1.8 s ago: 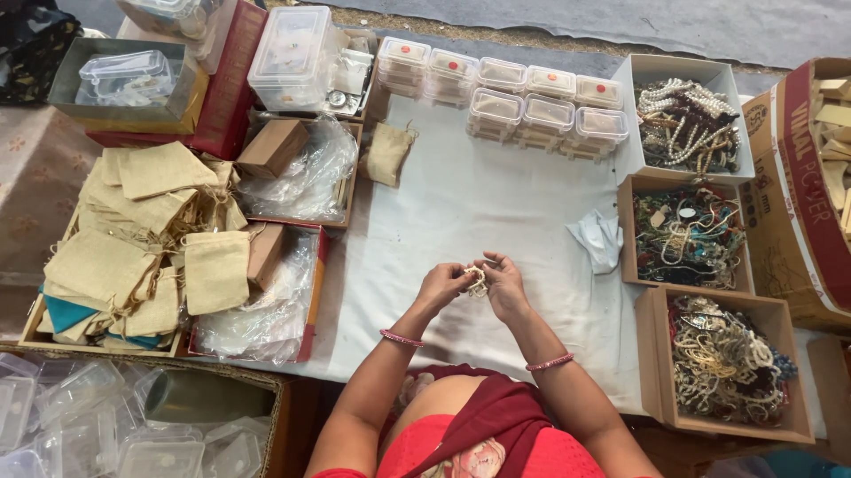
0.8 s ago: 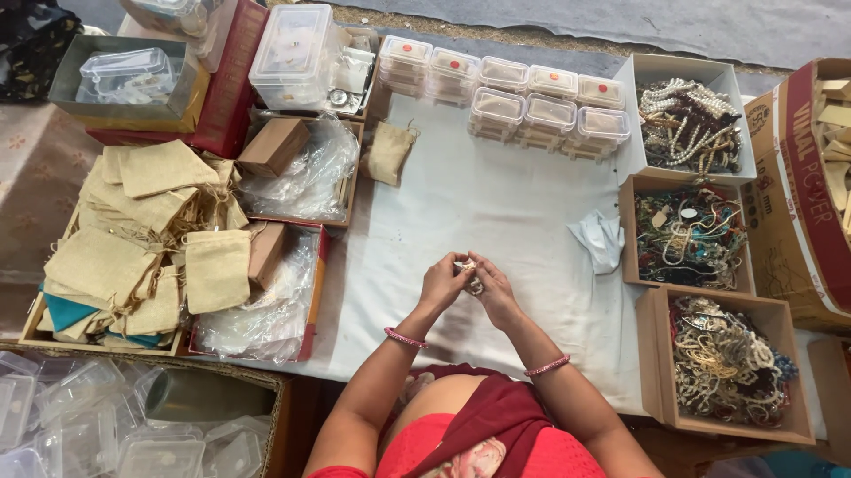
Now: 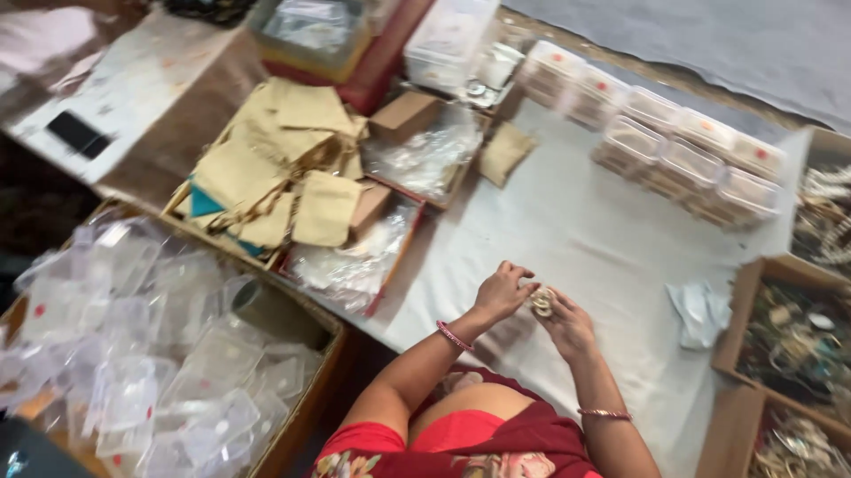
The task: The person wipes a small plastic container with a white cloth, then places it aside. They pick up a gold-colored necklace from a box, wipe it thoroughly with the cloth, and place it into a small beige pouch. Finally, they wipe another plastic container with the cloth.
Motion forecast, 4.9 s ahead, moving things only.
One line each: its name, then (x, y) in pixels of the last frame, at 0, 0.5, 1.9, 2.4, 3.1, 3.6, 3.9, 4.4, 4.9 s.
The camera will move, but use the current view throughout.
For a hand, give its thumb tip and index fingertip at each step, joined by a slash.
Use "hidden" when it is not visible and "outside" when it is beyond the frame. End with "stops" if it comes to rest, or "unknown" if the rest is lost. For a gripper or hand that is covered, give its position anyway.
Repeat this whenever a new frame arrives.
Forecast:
small clear plastic bag: hidden hidden hidden (489, 255) (539, 290) (537, 288) (540, 291) (546, 298) (545, 304)
left hand: (535, 283)/(529, 277) (380, 227)/(379, 219) (362, 218)/(359, 223) (490, 252)/(494, 242) (541, 289)/(547, 284) (538, 282)/(541, 270) (543, 293)/(544, 270) (545, 304)/(558, 287) (550, 336)/(553, 292)

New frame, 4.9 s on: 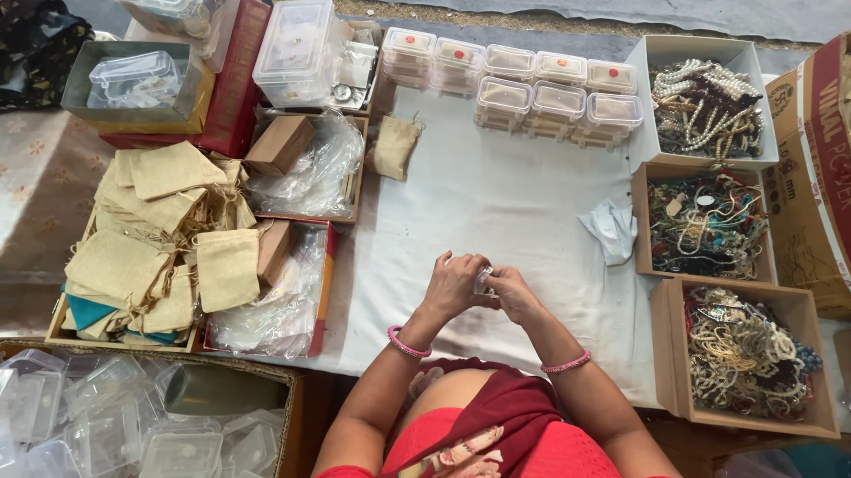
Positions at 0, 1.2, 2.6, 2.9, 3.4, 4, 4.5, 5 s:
gold-colored bead necklace: (484, 280) (474, 272) hidden (466, 269) (486, 281) (492, 263) (480, 266) (475, 276)
small clear plastic bag: (484, 279) (474, 272) hidden (466, 269) (488, 280) (490, 264) (479, 266) (475, 275)
left hand: (498, 306)/(486, 265) (468, 275)/(463, 257) (472, 275)/(475, 265) (469, 277)/(476, 254) (463, 276)/(460, 250) (473, 276)/(465, 261) (443, 272)/(434, 259) (251, 257)/(239, 256)
right hand: (479, 274)/(475, 277) (471, 267)/(468, 259) (471, 277)/(469, 270) (479, 284)/(473, 268) (497, 275)/(503, 273) (485, 273)/(497, 249) (473, 303)/(477, 266) (475, 297)/(477, 265)

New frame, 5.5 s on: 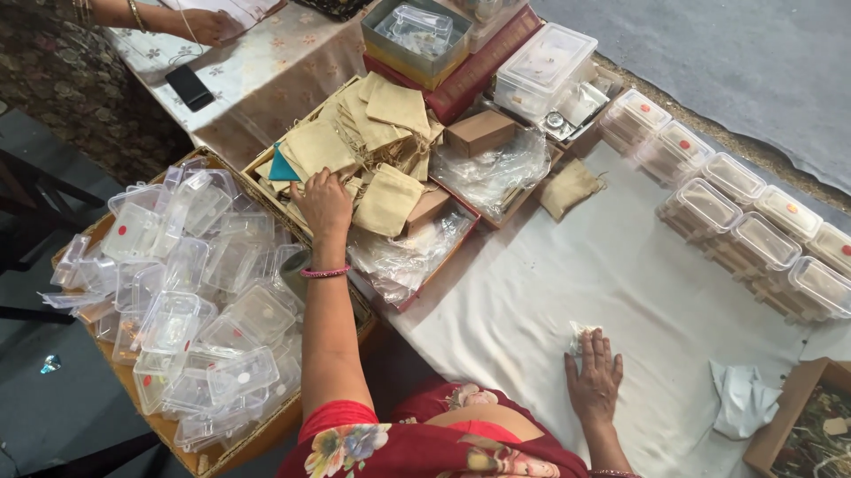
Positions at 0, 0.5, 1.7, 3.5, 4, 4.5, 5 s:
gold-colored bead necklace: (580, 337) (592, 345) (608, 342) hidden hidden hidden hidden
small clear plastic bag: (580, 336) (592, 344) (612, 341) hidden hidden hidden hidden
beige drawstring pouch: (316, 151) (522, 231) (581, 300) (627, 321) stops
white wiping cloth: (743, 398) (743, 398) (743, 398) (743, 398) (734, 401) (548, 356) (682, 347)
left hand: (341, 183)/(336, 180) (536, 256)/(529, 257) (600, 328)/(596, 325) (497, 418)/(515, 410) unknown
right hand: (567, 355)/(588, 331) (575, 365)/(597, 342) (602, 338)/(605, 337) (622, 371)/(638, 369) (713, 409)/(712, 388) (573, 364)/(553, 345) (661, 374)/(662, 364)

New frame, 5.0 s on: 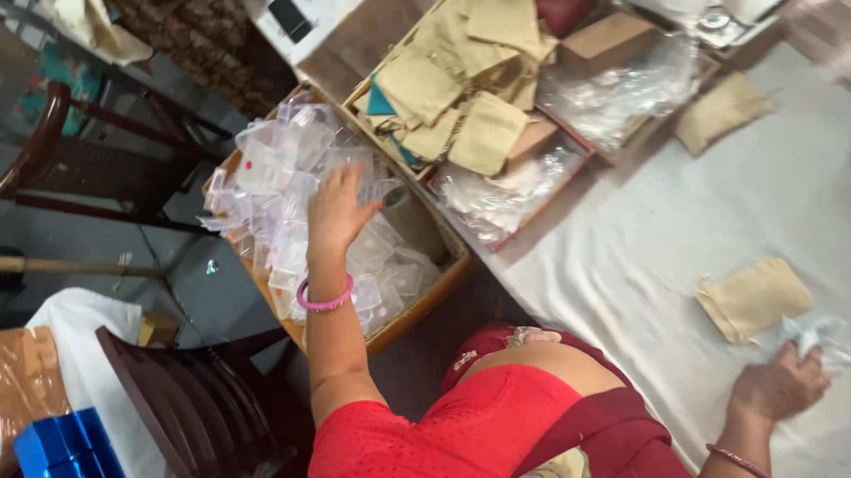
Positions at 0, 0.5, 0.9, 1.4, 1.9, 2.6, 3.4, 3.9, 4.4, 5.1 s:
beige drawstring pouch: (754, 299) (754, 299) (754, 299) (754, 299) (754, 299) (757, 302) (803, 347) stops
white wiping cloth: (811, 337) (802, 323) (784, 335) (762, 324) (762, 329) (838, 368) (838, 368) (838, 368) (838, 368) (733, 253)
clear plastic container with red sticker: hidden hidden hidden (337, 255) (376, 279) (608, 251) (671, 260) (651, 269) (678, 276) (673, 271)
left hand: (382, 202)/(359, 165) (371, 259)/(357, 240) (349, 214)/(340, 209) (369, 268)/(332, 232) (387, 275)/(370, 246) (584, 253)/(599, 221) (648, 292)/(662, 235) (642, 302)/(668, 232) (642, 298)/(667, 234) (645, 286)/(673, 243)
right hand: (778, 364)/(781, 352) (779, 355)/(787, 347) (767, 364)/(767, 351) (730, 347)/(734, 331) (732, 356)/(742, 339) (683, 308)/(700, 291) (672, 280)/(708, 264) (653, 299)/(660, 264) (729, 279)/(751, 271) (694, 292)/(696, 266)

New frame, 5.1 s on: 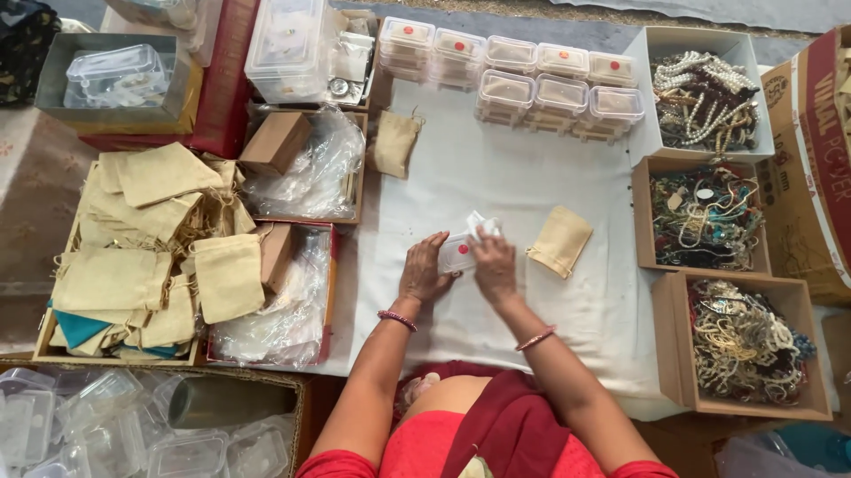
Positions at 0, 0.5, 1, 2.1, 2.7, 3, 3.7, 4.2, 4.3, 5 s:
white wiping cloth: (483, 226) (483, 228) (438, 255) (438, 251) (481, 240) (436, 242) (428, 253) (445, 243) (475, 235) (453, 265)
left hand: (456, 273)/(448, 233) (456, 276)/(436, 224) (444, 268)/(432, 226) (446, 270)/(437, 227) (455, 275)/(438, 229) (442, 268)/(434, 225) (432, 267)/(429, 225) (445, 276)/(427, 226) (451, 278)/(428, 226) (446, 272)/(422, 224)
right hand: (485, 254)/(472, 236) (482, 257)/(473, 235) (454, 282)/(437, 257) (449, 270)/(441, 266) (474, 260)/(470, 245) (446, 260)/(440, 239) (434, 279)/(433, 250) (443, 262)/(449, 234) (451, 257)/(467, 228) (466, 281)/(459, 270)

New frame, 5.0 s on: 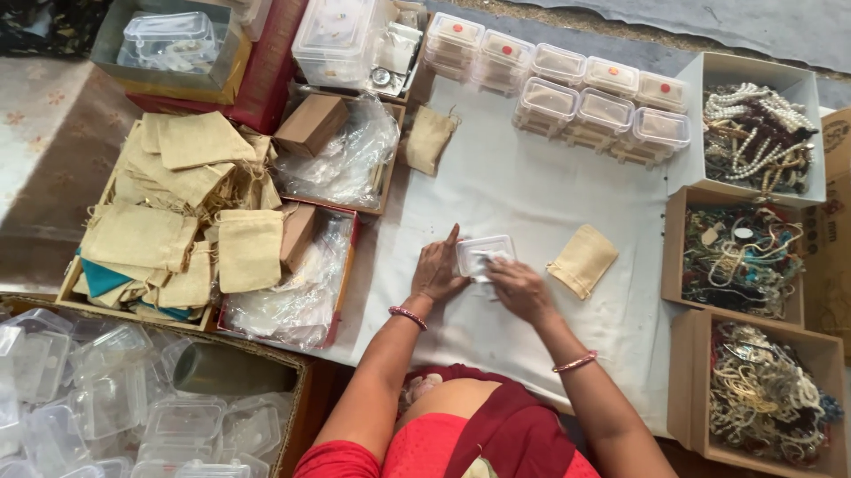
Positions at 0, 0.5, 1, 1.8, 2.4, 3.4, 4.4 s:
white wiping cloth: (484, 267) (469, 242) (515, 256) (475, 257) (489, 230) (505, 241) (489, 243)
left hand: (469, 274)/(453, 223) (469, 274)/(456, 223) (475, 279)/(462, 226) (472, 279)/(458, 225) (475, 278)/(460, 225) (481, 280)/(465, 227) (463, 243)/(479, 271)
right hand: (489, 285)/(483, 273) (471, 261)/(466, 243) (489, 269)/(503, 248) (483, 276)/(478, 259) (477, 260)/(477, 235) (497, 267)/(495, 246) (486, 264)/(487, 243)

